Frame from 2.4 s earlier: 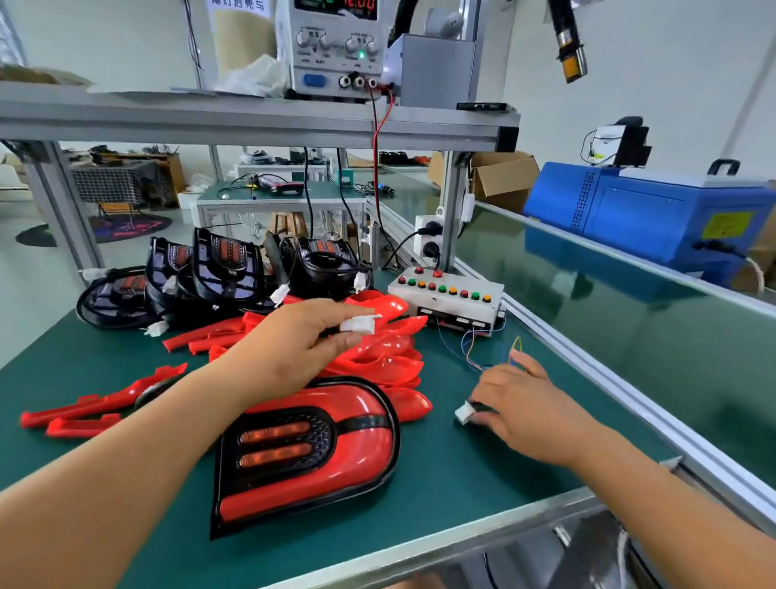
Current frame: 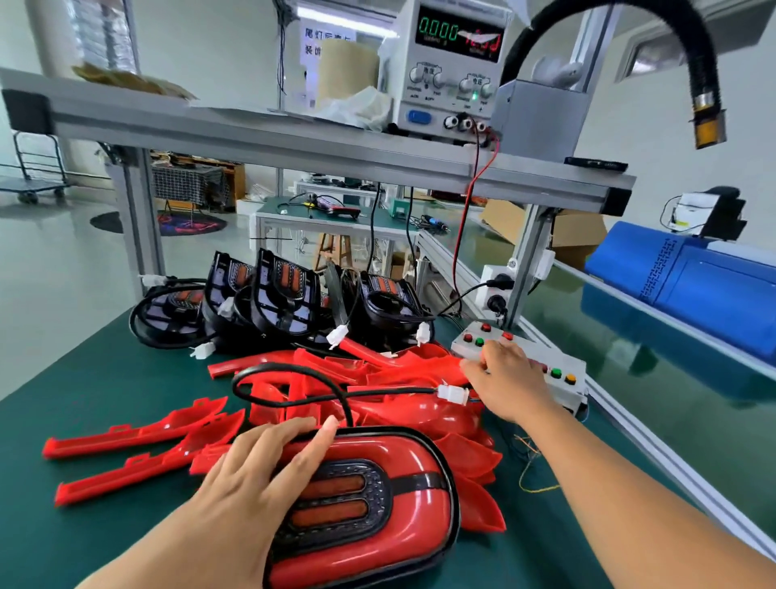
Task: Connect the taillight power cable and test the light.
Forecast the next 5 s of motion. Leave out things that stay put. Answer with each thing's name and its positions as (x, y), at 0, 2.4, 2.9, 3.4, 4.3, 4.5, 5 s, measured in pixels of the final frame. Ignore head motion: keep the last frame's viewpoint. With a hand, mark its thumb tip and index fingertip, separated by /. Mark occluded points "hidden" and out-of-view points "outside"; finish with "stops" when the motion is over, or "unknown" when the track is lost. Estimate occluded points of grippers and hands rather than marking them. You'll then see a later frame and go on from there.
right hand: (465, 360)/(481, 374) (453, 350)/(491, 343) (474, 365)/(516, 360) (471, 364)/(509, 351) (446, 364)/(476, 352) stops

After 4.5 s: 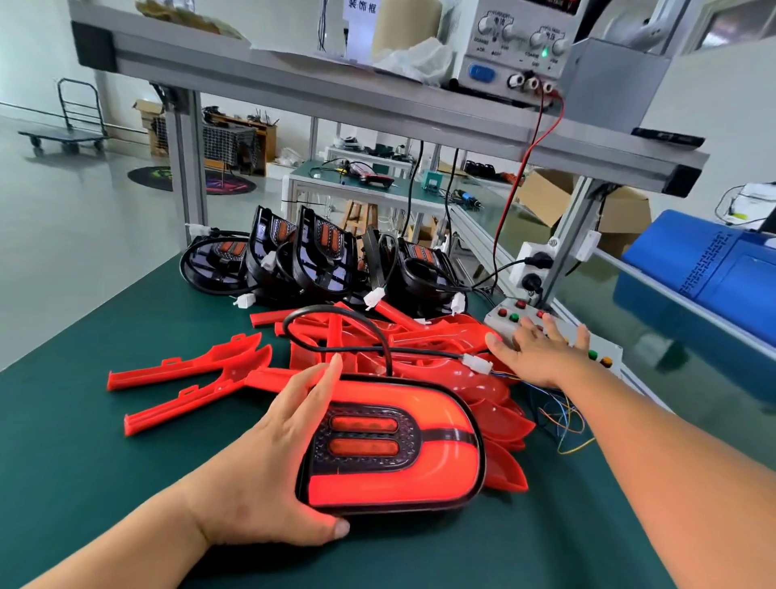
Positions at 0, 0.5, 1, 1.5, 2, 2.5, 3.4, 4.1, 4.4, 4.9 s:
white test connector with colored wires: (486, 367) (486, 367) (486, 367) (486, 367) (486, 367) (486, 367) (480, 338) (492, 339) (479, 361) (478, 364)
left hand: (350, 533)/(332, 349) (350, 534)/(336, 352) (351, 532)/(334, 350) (353, 536)/(336, 352) (353, 537)/(335, 352) (349, 537)/(334, 354) (438, 323)/(460, 285) (469, 339)/(449, 325) (444, 279)/(451, 287) (209, 352)/(186, 351)
right hand: (484, 335)/(508, 326) (484, 335)/(512, 326) (484, 332)/(514, 325) (472, 312)/(500, 310) (464, 307)/(485, 317) (466, 307)/(488, 321) (470, 338)/(481, 335) (475, 340)/(478, 320) (477, 348)/(477, 338) (395, 426)/(406, 415)

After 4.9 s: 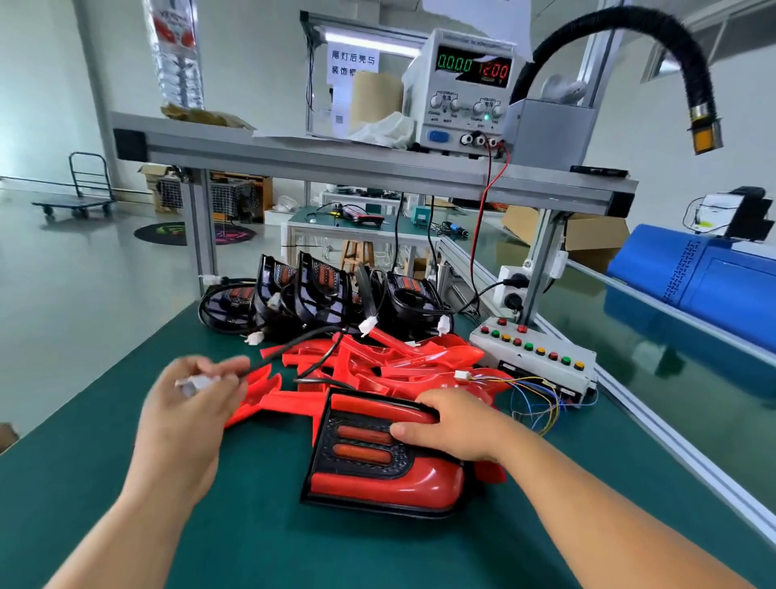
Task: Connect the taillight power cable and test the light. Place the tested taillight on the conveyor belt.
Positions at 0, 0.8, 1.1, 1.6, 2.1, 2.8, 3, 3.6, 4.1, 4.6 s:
red and black taillight: (386, 453) (321, 374) (246, 284) (247, 258) (526, 362) (710, 306) (696, 293) (664, 297) outside outside
left hand: (230, 378)/(215, 376) (320, 375)/(309, 357) (217, 272)/(239, 275) (220, 254)/(254, 253) (503, 310)/(528, 336) (688, 276)/(707, 284) (677, 265)/(681, 249) (669, 257)/(641, 249) outside outside
right hand: (387, 429)/(399, 423) (359, 344)/(340, 369) (362, 347)/(375, 322) (379, 271)/(356, 295) (583, 341)/(529, 352) outside/(739, 299) (744, 310)/(708, 303) (683, 324)/(659, 317) outside outside

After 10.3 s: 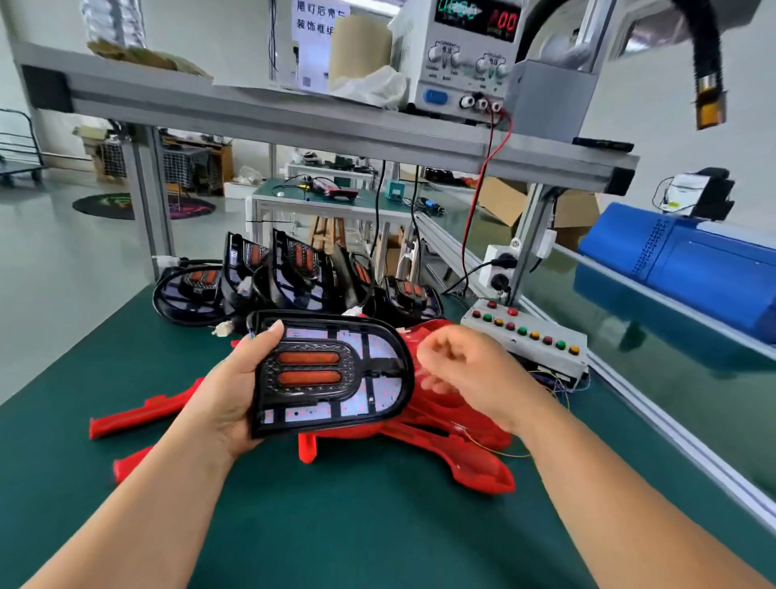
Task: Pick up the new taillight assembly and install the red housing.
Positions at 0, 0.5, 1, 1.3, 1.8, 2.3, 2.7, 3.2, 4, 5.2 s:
black taillight assembly: (330, 374) (335, 382) (328, 361) (320, 361) (329, 366) (334, 346) (367, 323) (361, 328) (363, 327) (371, 329)
red plastic housing piece: (451, 452) (457, 451) (406, 361) (337, 387) (338, 391) (334, 367) (362, 345) (369, 350) (373, 354) (376, 370)
left hand: (285, 328)/(317, 339) (296, 325)/(309, 338) (275, 308)/(321, 347) (276, 306)/(301, 331) (285, 311)/(279, 316) (275, 296)/(326, 325) (331, 344)/(332, 312) (331, 361)/(337, 344) (336, 356)/(348, 358) (338, 353)/(341, 317)
right hand: (415, 354)/(413, 357) (479, 476)/(468, 465) (455, 326)/(435, 330) (384, 349)/(364, 350) (370, 357)/(389, 359) (377, 348)/(364, 339) (400, 344)/(399, 331) (419, 338)/(393, 332) (421, 342)/(400, 332) (415, 336)/(400, 325)

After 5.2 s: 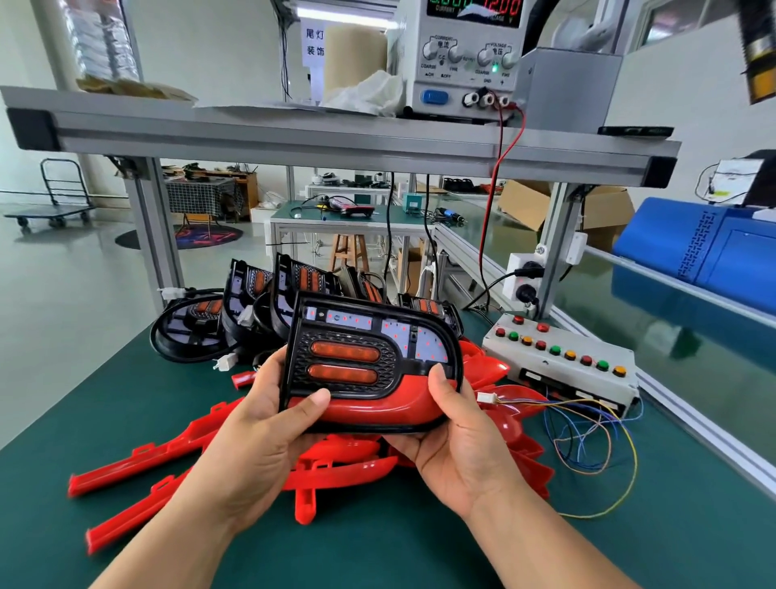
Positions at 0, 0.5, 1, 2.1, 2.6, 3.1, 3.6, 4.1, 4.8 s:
black taillight assembly: (370, 363) (360, 361) (361, 363) (330, 341) (349, 337) (357, 343) (354, 340) (400, 332) (372, 375)
red plastic housing piece: (378, 410) (373, 404) (371, 405) (321, 387) (335, 373) (351, 386) (346, 388) (404, 359) (380, 406)
red plastic housing piece: (152, 453) (152, 453) (152, 453) (152, 453) (152, 453) (152, 453) (152, 453) (152, 453) (191, 428)
left hand: (332, 394)/(335, 350) (307, 387)/(328, 350) (339, 403)/(326, 351) (401, 418)/(382, 370) (367, 375)/(359, 347) (322, 360)/(339, 347) (318, 358)/(332, 344) (324, 389)/(329, 382) (196, 454)/(196, 431)
right hand: (422, 368)/(408, 353) (423, 368)/(401, 354) (424, 373)/(409, 353) (383, 391)/(381, 351) (395, 381)/(377, 349) (391, 387)/(387, 349) (390, 389)/(380, 350) (478, 339)/(428, 341) (453, 356)/(407, 360)

